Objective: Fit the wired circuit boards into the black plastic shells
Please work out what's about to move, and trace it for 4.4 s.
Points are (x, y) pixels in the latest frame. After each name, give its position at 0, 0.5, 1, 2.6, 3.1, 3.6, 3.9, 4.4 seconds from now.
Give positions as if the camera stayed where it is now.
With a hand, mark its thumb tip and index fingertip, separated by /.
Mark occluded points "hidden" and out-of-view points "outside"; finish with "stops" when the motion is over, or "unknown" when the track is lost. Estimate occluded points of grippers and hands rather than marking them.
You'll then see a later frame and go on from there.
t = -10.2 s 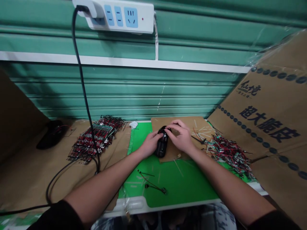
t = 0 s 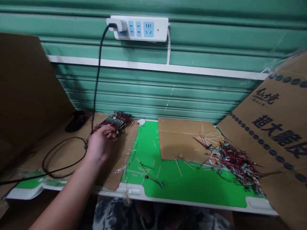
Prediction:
black plastic shell: hidden (175, 136) (165, 135) (163, 140) stops
black plastic shell: hidden (182, 122) (186, 125) (175, 141) (176, 141) (176, 141) (177, 144) (177, 144)
large wired circuit board panel: (113, 123) (113, 123) (113, 123) (110, 127) (103, 121) (85, 107) (148, 120) (176, 116)
left hand: (116, 128)/(112, 127) (168, 127)/(168, 133) (165, 134)/(161, 136) (125, 126)/(107, 117) unknown

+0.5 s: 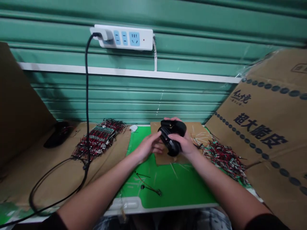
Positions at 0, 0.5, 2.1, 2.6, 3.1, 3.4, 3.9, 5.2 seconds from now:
black plastic shell: (168, 142) (159, 141) (157, 146) stops
black plastic shell: (174, 127) (178, 128) (169, 145) (169, 145) (169, 145) (172, 149) stops
large wired circuit board panel: (101, 134) (101, 134) (100, 137) (91, 132) (70, 121) (140, 129) (168, 121) (159, 128)
left hand: (161, 132)/(161, 138) (159, 139)/(154, 141) (116, 134)/(96, 126) unknown
right hand: (169, 135)/(170, 120) (175, 126)/(177, 127) (168, 140)/(170, 136) (168, 140)/(170, 137) (169, 138)/(172, 133) (162, 139)/(162, 135) (172, 129)/(173, 129) (171, 138)/(172, 144)

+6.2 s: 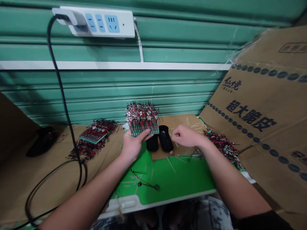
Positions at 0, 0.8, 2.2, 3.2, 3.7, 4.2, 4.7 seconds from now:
large wired circuit board panel: (143, 119) (148, 121) (123, 116) (132, 130) (123, 130) stops
narrow strip of wired circuit boards: hidden hidden (172, 116) (171, 114) (161, 120) (163, 124) (164, 123)
left hand: (152, 130)/(146, 127) (156, 133)/(151, 132) (138, 122)/(134, 122) (135, 132)/(127, 135) (156, 134)/(155, 132) (158, 136)/(154, 135) (154, 132)/(151, 131)
right hand: (175, 138)/(182, 141) (157, 129)/(163, 135) (170, 121)/(177, 126) (166, 123)/(171, 126) (155, 132)/(156, 135) (155, 134)/(159, 136) (156, 133)/(160, 133)

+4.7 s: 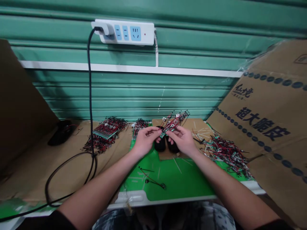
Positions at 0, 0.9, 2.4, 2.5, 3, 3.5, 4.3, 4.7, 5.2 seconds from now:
narrow strip of wired circuit boards: (173, 124) (168, 124) (165, 126) (165, 125) (166, 126) (167, 125) (164, 127) (165, 127) (167, 125)
left hand: (164, 132)/(161, 131) (165, 131)/(161, 135) (164, 130)/(159, 137) (165, 131)/(159, 138) (160, 127)/(154, 136) (156, 124)/(152, 132) (158, 125)/(155, 130) (163, 132)/(157, 134) (164, 133)/(160, 135)
right hand: (166, 133)/(168, 133) (168, 132)/(166, 137) (167, 136)/(165, 141) (167, 136)/(165, 141) (168, 136)/(165, 139) (169, 134)/(173, 141) (167, 137)/(168, 142) (167, 136)/(167, 136) (168, 134)/(168, 132)

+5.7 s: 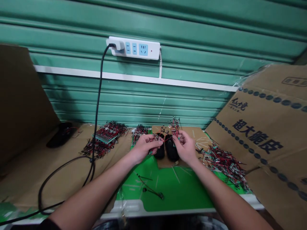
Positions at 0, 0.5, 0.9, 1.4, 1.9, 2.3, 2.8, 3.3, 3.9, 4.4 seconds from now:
narrow strip of wired circuit boards: (176, 129) (188, 128) (184, 133) (186, 135) stops
small wired circuit board piece: (155, 141) (153, 137) (154, 137) (160, 138) (165, 135) (168, 136) (167, 138) (169, 136) (172, 131) (172, 131)
single wired circuit board: hidden hidden hidden hidden hidden hidden hidden hidden (159, 130) (153, 125)
left hand: (164, 142)/(163, 143) (159, 137)/(159, 135) (159, 140)/(158, 131) (163, 144)/(159, 132) (163, 141)/(162, 143) (163, 143)/(163, 145) (163, 146)/(162, 149) (162, 143)/(160, 146) (159, 135)/(156, 138) (153, 130)/(151, 132)
right hand: (173, 136)/(175, 134) (185, 131)/(187, 134) (185, 135)/(186, 134) (161, 145)/(160, 143) (165, 141)/(167, 141) (164, 142)/(166, 142) (163, 142)/(166, 144) (164, 140)/(168, 142) (169, 140)/(169, 141) (169, 141)/(169, 140)

